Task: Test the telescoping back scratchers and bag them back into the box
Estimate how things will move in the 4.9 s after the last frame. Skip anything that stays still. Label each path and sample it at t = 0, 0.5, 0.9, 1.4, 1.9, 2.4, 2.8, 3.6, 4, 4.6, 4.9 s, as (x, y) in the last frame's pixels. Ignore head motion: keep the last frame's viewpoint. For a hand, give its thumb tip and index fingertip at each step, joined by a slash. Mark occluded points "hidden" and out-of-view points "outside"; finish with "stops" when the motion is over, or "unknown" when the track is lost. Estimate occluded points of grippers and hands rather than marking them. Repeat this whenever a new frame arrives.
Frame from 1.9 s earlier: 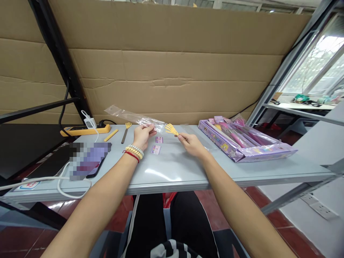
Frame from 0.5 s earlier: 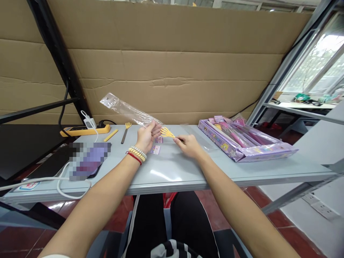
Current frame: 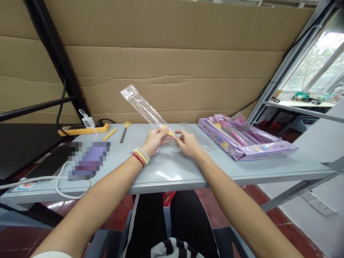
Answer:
yellow telescoping back scratcher: (173, 135) (162, 125) (157, 125) (162, 124) (169, 136) (169, 135) (155, 125) (154, 124) (167, 122) (170, 124) (171, 130)
clear plastic sleeve bag: (145, 109) (139, 107) (141, 113) (160, 123) (169, 134) (168, 135) (152, 124) (152, 122) (165, 118) (169, 122) (170, 127)
left hand: (170, 128)/(170, 131) (169, 127)/(167, 129) (165, 125)/(164, 129) (175, 138)/(173, 143) (173, 134)/(169, 136) (172, 136)/(170, 138) (162, 131)/(161, 130) (166, 132)/(161, 127) (174, 137)/(170, 130) (175, 147)/(175, 135) (176, 147)/(174, 141)
right hand: (173, 138)/(173, 134) (173, 135)/(174, 133) (174, 141)/(175, 134) (170, 145)/(171, 138) (171, 151)/(166, 140) (170, 151)/(166, 141) (171, 150)/(165, 137) (169, 158)/(166, 144) (171, 144)/(170, 146) (170, 141)/(177, 139) (169, 142)/(176, 143)

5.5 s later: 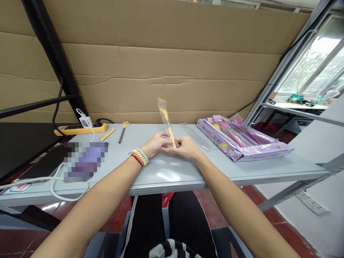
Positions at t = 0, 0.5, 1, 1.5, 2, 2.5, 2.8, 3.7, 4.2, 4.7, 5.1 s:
yellow telescoping back scratcher: (169, 127) (179, 120) (231, 125) (222, 121) (156, 119) (132, 115) (151, 118) (166, 128) (171, 131) (172, 134) (172, 136)
clear plastic sleeve bag: (167, 123) (177, 117) (228, 124) (219, 119) (154, 115) (129, 111) (151, 114) (170, 126) (174, 129) (175, 133) (175, 133)
small pink label card: (155, 151) (155, 151) (155, 151) (155, 151) (155, 151) (154, 149) (156, 152) (187, 120) (198, 119) (204, 120) (199, 123)
left hand: (174, 143)/(171, 137) (169, 135)/(168, 131) (165, 140)/(164, 135) (167, 141)/(165, 137) (167, 140)/(162, 133) (145, 126)/(140, 121) (152, 136)/(151, 128) (155, 142)/(161, 138) (158, 143)/(163, 140) stops
right hand: (167, 150)/(180, 147) (187, 139)/(194, 142) (232, 134)/(244, 138) (226, 137)/(235, 141) (153, 147)/(164, 148) (152, 151)/(155, 145) (154, 152)/(160, 152) (186, 123)/(186, 124) (198, 124)/(199, 125) (203, 121)/(211, 120) (200, 123)/(203, 117)

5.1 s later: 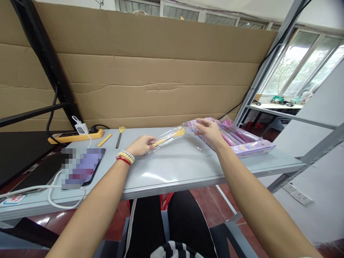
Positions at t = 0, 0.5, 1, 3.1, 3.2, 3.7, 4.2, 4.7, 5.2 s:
yellow telescoping back scratcher: (168, 138) (169, 139) (172, 134) (214, 131) (209, 128) (215, 132) stops
clear plastic sleeve bag: (170, 136) (172, 138) (174, 132) (215, 131) (209, 127) (215, 131) stops
small pink label card: (192, 125) (191, 128) (193, 118) hidden hidden hidden hidden hidden hidden
yellow-claw back scratcher with metal shaft: (119, 137) (119, 137) (119, 137) (119, 137) (119, 137) (119, 137) (122, 134) (162, 132) (166, 138)
left hand: (155, 148)/(159, 143) (156, 150)/(159, 144) (162, 147)/(162, 141) (160, 142)/(160, 139) (158, 142)/(158, 140) (131, 138)/(130, 135) (127, 139)/(120, 141) (148, 137)/(147, 139) (149, 137)/(151, 138)
right hand: (193, 126)/(195, 120) (191, 136)/(194, 127) (191, 129)/(198, 122) (209, 130)/(221, 134) (202, 128)/(211, 131) (174, 135)/(175, 140) (182, 133)/(184, 139) (184, 126)/(184, 128) (175, 139)/(177, 138)

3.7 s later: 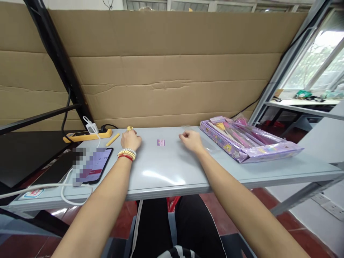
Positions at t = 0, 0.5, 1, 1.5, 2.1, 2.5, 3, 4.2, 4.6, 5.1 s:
yellow-claw back scratcher with metal shaft: (130, 129) (129, 133) (168, 130) (172, 137) (167, 140) (165, 140) (184, 130) (177, 137) (164, 141) (185, 125)
left hand: (138, 137)/(137, 133) (134, 138)/(128, 140) (155, 136)/(154, 138) (156, 136)/(158, 137) (170, 142)/(171, 141) (173, 141)/(169, 143) (159, 133)/(155, 139) (175, 142)/(165, 137) (168, 142)/(165, 140) (146, 127)/(147, 128)
right hand: (181, 134)/(182, 139) (191, 132)/(193, 138) (193, 124)/(192, 127) (182, 139)/(185, 138) (175, 139)/(178, 139) (174, 137)/(177, 140) (234, 119)/(236, 123) (204, 124)/(201, 130) (176, 133)/(177, 140) (256, 115)/(256, 122)

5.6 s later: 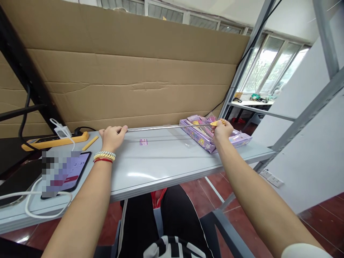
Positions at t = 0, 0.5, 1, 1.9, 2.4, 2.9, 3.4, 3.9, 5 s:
yellow-claw back scratcher with metal shaft: (163, 127) (152, 136) (150, 136) (169, 132) (173, 134) (149, 136) (158, 135) (165, 131) (169, 134)
yellow handle grip: (90, 143) (90, 143) (90, 143) (90, 143) (90, 143) (90, 143) (90, 143) (90, 143) (138, 140)
left hand: (126, 127)/(126, 135) (146, 131)/(142, 144) (148, 136)/(149, 139) (111, 126)/(113, 136) (114, 129)/(117, 136) (152, 139)/(149, 136) (149, 139)/(151, 142) (126, 132)/(125, 132) (133, 141)/(134, 142)
right hand: (217, 118)/(217, 119) (173, 127)/(171, 129) (165, 130)/(164, 134) (237, 124)/(241, 130) (248, 124)/(247, 134) unknown

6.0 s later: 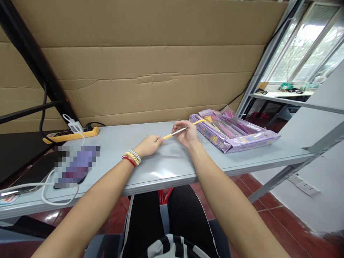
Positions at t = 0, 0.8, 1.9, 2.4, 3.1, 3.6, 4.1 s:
yellow-claw back scratcher with metal shaft: (183, 129) (182, 136) (183, 138) (178, 134) (168, 144) (190, 148) (180, 146)
yellow handle grip: (166, 138) (171, 140) (167, 142) (180, 159) (248, 161) (277, 162) (271, 167)
left hand: (163, 140)/(161, 148) (175, 140)/(168, 153) (174, 141)/(166, 152) (160, 129)/(159, 129) (99, 128)/(100, 138) (108, 134)/(108, 130) (96, 124)/(96, 123)
right hand: (184, 122)/(184, 126) (189, 119)/(191, 129) (189, 122)/(190, 129) (171, 134)/(172, 139) (234, 153)/(236, 156) (260, 158)/(272, 165) (272, 152)/(275, 165)

